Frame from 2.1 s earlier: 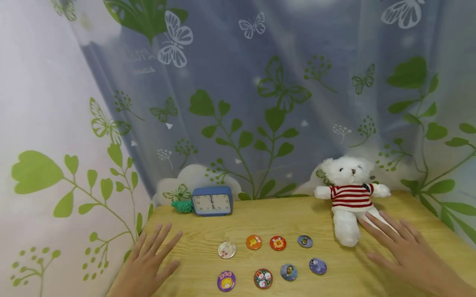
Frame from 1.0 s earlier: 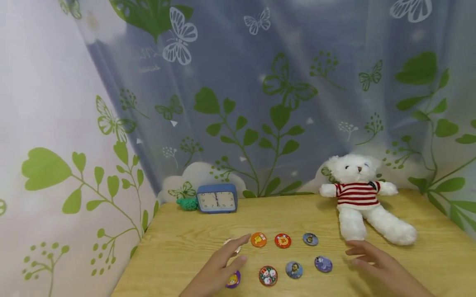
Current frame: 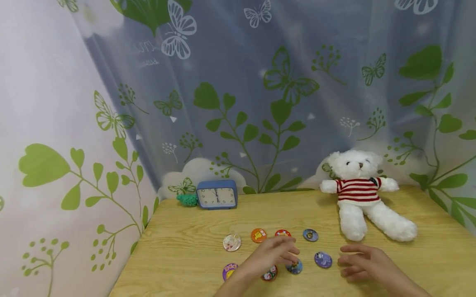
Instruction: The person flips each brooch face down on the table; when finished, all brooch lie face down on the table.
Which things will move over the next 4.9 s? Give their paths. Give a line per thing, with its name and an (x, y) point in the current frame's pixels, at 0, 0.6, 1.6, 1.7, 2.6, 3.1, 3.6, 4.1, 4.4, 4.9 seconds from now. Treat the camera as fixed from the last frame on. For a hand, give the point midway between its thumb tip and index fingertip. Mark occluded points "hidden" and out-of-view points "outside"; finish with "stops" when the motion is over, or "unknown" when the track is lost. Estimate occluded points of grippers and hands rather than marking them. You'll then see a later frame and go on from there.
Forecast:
left hand: (291, 235) (308, 245) (316, 250) (316, 250) (316, 252) (316, 246) (314, 243) (316, 240) (316, 242) (315, 244)
right hand: (339, 248) (334, 252) (328, 252) (327, 252) (326, 253) (326, 251) (324, 248) stops

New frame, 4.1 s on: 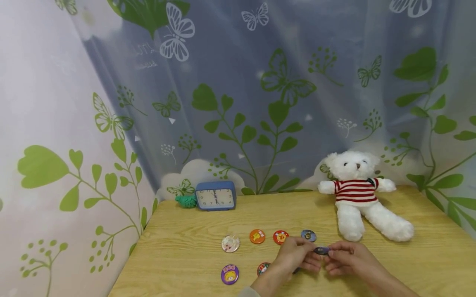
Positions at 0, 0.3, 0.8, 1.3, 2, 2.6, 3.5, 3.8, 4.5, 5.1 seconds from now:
left hand: (313, 240) (314, 242) (313, 244) (313, 242) (315, 245) (316, 245) (315, 245) (308, 241) (295, 231) (293, 223)
right hand: (322, 247) (322, 244) (322, 246) (325, 249) (326, 243) (326, 244) (327, 242) (330, 237) (327, 229) (323, 223)

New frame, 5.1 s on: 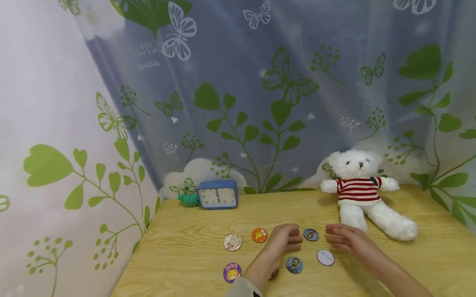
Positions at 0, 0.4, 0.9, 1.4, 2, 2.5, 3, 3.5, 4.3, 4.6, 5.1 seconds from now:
left hand: (295, 222) (300, 223) (302, 224) (307, 226) (309, 230) (308, 227) (307, 226) (307, 227) (305, 228) (307, 232) (307, 232)
right hand: (325, 223) (323, 221) (319, 223) (319, 225) (317, 227) (313, 232) (314, 226) (316, 226) (319, 227) stops

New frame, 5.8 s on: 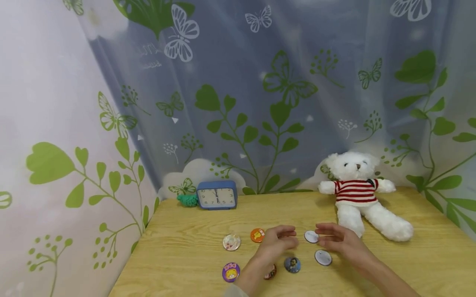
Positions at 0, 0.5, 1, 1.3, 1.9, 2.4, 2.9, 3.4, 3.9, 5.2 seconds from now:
blue portrait round brooch: (292, 265) (292, 265) (292, 265) (292, 265) (293, 264) (294, 264) (294, 265) (294, 257) (293, 252) (294, 258)
left hand: (294, 231) (277, 240) (277, 249) (280, 252) (285, 254) (285, 258) (288, 258) (288, 245) (286, 243) (287, 248)
right hand: (313, 229) (306, 236) (299, 247) (300, 250) (298, 251) (294, 253) (293, 254) (294, 248) stops

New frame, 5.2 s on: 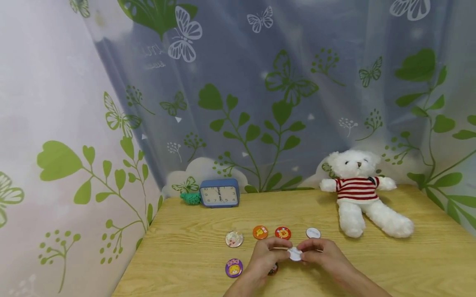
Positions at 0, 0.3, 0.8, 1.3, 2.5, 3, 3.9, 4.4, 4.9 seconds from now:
left hand: (289, 244) (288, 243) (287, 238) (284, 236) (284, 239) (284, 239) (277, 228) stops
right hand: (296, 246) (296, 247) (297, 245) (298, 243) (301, 242) (302, 242) (300, 224) (296, 224) (292, 222)

